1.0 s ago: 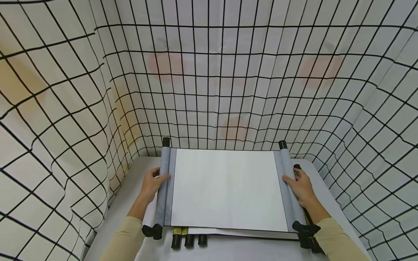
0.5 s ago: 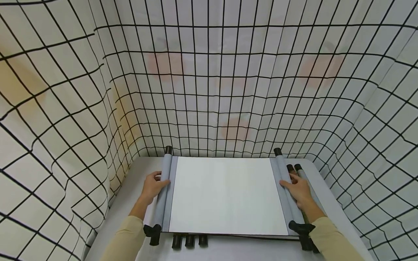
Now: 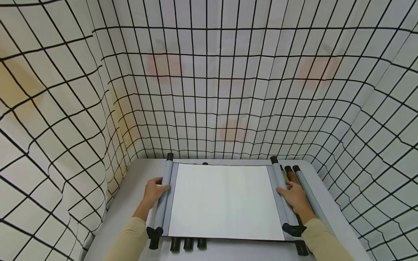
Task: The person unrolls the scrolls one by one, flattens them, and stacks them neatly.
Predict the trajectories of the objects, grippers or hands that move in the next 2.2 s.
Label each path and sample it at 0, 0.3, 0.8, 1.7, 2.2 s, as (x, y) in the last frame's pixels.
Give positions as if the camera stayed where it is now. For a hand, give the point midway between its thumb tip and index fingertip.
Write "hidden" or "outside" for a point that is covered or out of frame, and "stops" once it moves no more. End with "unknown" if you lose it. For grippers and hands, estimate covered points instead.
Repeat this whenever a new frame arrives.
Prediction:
left hand: (170, 181) (173, 184) (174, 187) stops
right hand: (284, 184) (285, 186) (284, 187) (283, 192) (283, 192)

